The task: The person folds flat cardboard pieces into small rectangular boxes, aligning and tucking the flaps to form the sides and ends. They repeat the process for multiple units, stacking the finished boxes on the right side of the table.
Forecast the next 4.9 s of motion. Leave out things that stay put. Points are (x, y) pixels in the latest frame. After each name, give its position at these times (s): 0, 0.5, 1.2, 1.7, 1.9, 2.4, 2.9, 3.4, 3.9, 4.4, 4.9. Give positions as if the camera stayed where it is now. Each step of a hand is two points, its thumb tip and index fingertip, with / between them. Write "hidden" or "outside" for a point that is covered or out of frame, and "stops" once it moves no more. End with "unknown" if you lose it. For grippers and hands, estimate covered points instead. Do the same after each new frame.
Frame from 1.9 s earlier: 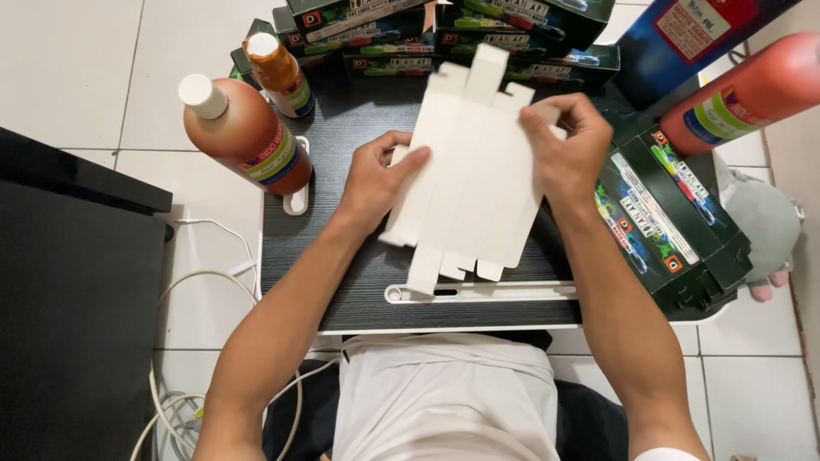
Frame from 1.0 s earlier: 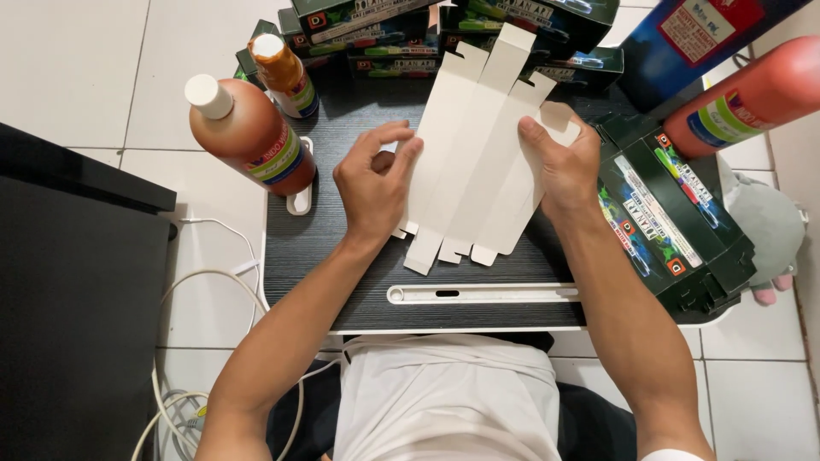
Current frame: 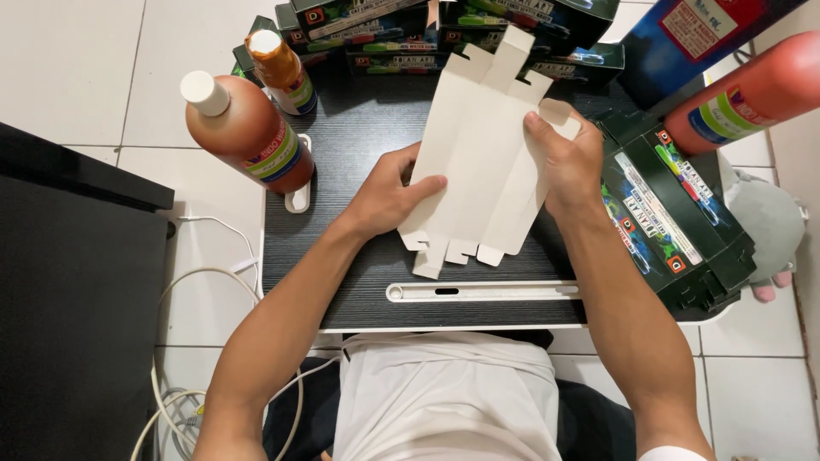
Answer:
dark green printed cardboard box: (482, 154) (490, 165) (496, 158) (487, 166) (485, 172) (483, 158) (484, 178) (485, 178) (482, 179) (491, 175) (494, 177)
left hand: (446, 180)/(446, 172) (480, 193)/(468, 159) (416, 239)/(443, 177) (493, 199)/(465, 152) (500, 211)/(482, 169) (492, 197)/(482, 161) (484, 214)/(507, 211) (491, 202)/(472, 170) (480, 227)/(478, 211) (476, 257)/(472, 243) (502, 202)/(499, 196)
right hand: (529, 113)/(532, 110) (533, 116)/(529, 110) (543, 110)/(543, 100) (544, 106)/(523, 105) (537, 113)/(516, 106) (527, 111)/(503, 76) (503, 121)/(517, 115) (503, 112)/(521, 116) (500, 118)/(507, 129) (516, 109)/(525, 134) (544, 93)/(528, 106)

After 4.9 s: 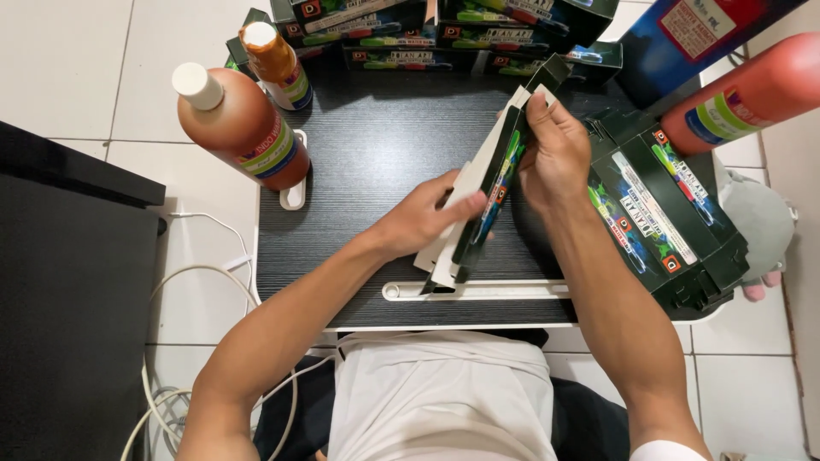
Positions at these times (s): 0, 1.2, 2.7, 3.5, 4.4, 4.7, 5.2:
dark green printed cardboard box: (491, 177) (473, 183) (471, 203) (469, 196) (497, 187) (492, 188) (489, 195)
left hand: (499, 201)/(496, 195) (447, 99)/(440, 90) (445, 119)/(454, 94) (464, 132)/(458, 93) (494, 226)/(490, 176) (495, 217)/(491, 179) (501, 226)/(496, 197)
right hand: (542, 94)/(525, 106) (498, 134)/(519, 98) (492, 135)/(491, 126) (503, 130)/(505, 124) (560, 180)/(540, 193) (529, 187)/(522, 206) (520, 190)/(508, 209)

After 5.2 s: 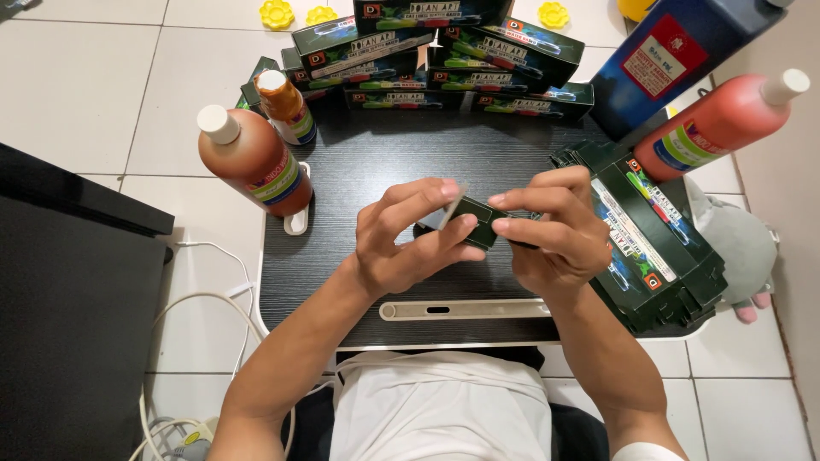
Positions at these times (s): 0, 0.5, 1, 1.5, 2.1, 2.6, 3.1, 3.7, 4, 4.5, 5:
dark green printed cardboard box: (474, 218) (470, 212) (479, 218) (491, 206) (480, 177) (485, 153) (480, 161) (470, 161) (465, 155) (474, 151) (473, 154)
left hand: (486, 245)/(479, 219) (489, 239)/(459, 219) (481, 238)/(473, 209) (491, 227)/(491, 212) (490, 224)/(485, 216) (490, 207)/(484, 195) (488, 226)/(484, 218) (484, 213)/(454, 206) (483, 214)/(452, 207) (478, 211)/(455, 203) (486, 214)/(459, 202)
right hand: (500, 213)/(490, 230) (491, 204)/(484, 221) (514, 208)/(494, 203) (538, 182)/(513, 181) (529, 170)/(522, 146) (524, 161)/(522, 150) (514, 157)/(531, 170) (511, 196)/(527, 173) (482, 195)/(490, 191) (474, 200)/(477, 204) (481, 186)/(479, 201)

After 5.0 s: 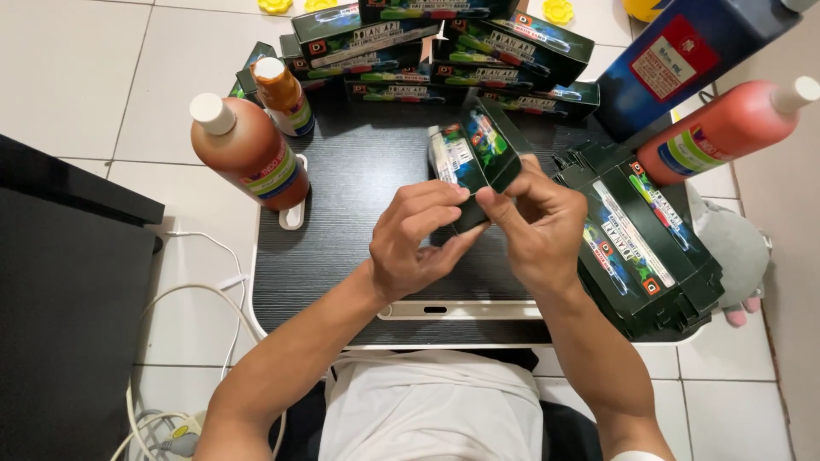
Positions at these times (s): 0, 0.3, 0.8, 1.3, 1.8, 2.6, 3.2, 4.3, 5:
dark green printed cardboard box: (471, 156) (466, 156) (472, 154) (469, 152) (446, 127) (511, 158) (454, 202) (456, 205) (464, 218)
left hand: (483, 219)/(456, 207) (475, 212)/(449, 202) (475, 210)/(450, 197) (467, 199)/(450, 190) (395, 150)/(362, 134) (467, 219)/(422, 176) (435, 182)/(440, 117) (440, 200)/(456, 162) (456, 213)/(460, 167)
right hand: (479, 189)/(476, 205) (468, 195)/(470, 200) (470, 200)/(475, 213) (469, 181)/(463, 178) (489, 167)/(554, 117) (567, 135)/(578, 118) (439, 179)/(462, 110) (480, 184)/(481, 188) (481, 191)/(475, 195)

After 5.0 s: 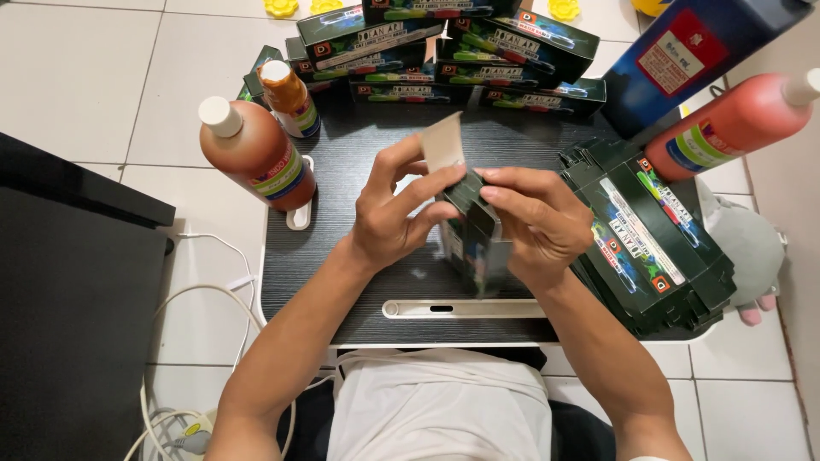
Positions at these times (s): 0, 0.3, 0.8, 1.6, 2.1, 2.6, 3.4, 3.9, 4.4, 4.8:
dark green printed cardboard box: (468, 215) (470, 228) (478, 216) (492, 193) (503, 165) (493, 142) (477, 136) (497, 123) (520, 109) (438, 137)
left hand: (460, 210)/(464, 164) (462, 215)/(463, 170) (471, 228)/(458, 186) (477, 217)/(472, 205) (487, 228)/(483, 231) (483, 232)/(481, 239) (483, 240)/(485, 246) (471, 226)/(471, 236) (491, 235)/(458, 212) (449, 221)/(447, 199)
right hand: (485, 188)/(479, 192) (473, 212)/(477, 199) (484, 199)/(488, 211) (508, 230)/(505, 232) (510, 225)/(521, 218) (493, 235)/(502, 220) (505, 219)/(504, 214) (472, 230)/(477, 220) (487, 206)/(489, 209) (467, 223)/(471, 227)

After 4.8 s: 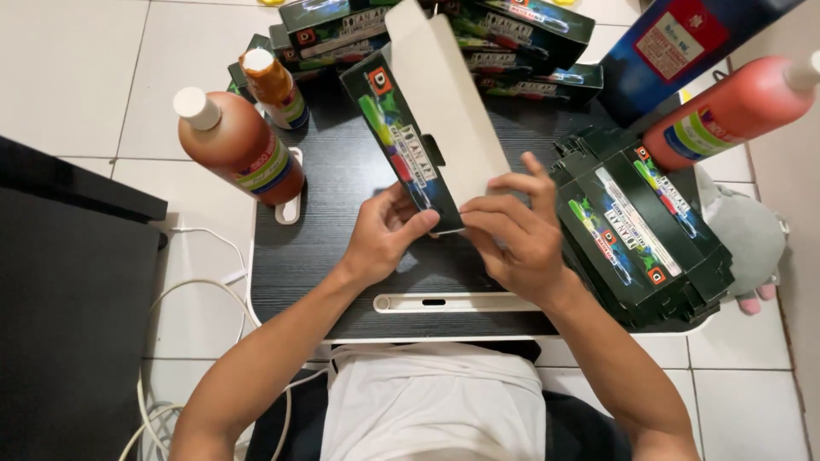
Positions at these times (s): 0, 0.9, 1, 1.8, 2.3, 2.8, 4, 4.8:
dark green printed cardboard box: (425, 128) (410, 175) (425, 187) (440, 185) (440, 178) (438, 161) (436, 174) (436, 169)
left hand: (439, 216)/(437, 192) (454, 230)/(443, 200) (454, 234)/(447, 201) (377, 196)/(367, 158) (375, 190)/(366, 157) (395, 199)/(374, 165) (367, 179)/(370, 150) (357, 160)/(375, 139)
right hand: (457, 218)/(461, 222) (478, 204)/(508, 147) (484, 206)/(513, 139) (512, 184)/(522, 139) (510, 182)/(518, 140) (498, 188)/(513, 151) (504, 175)/(507, 138) (522, 184)/(503, 145)

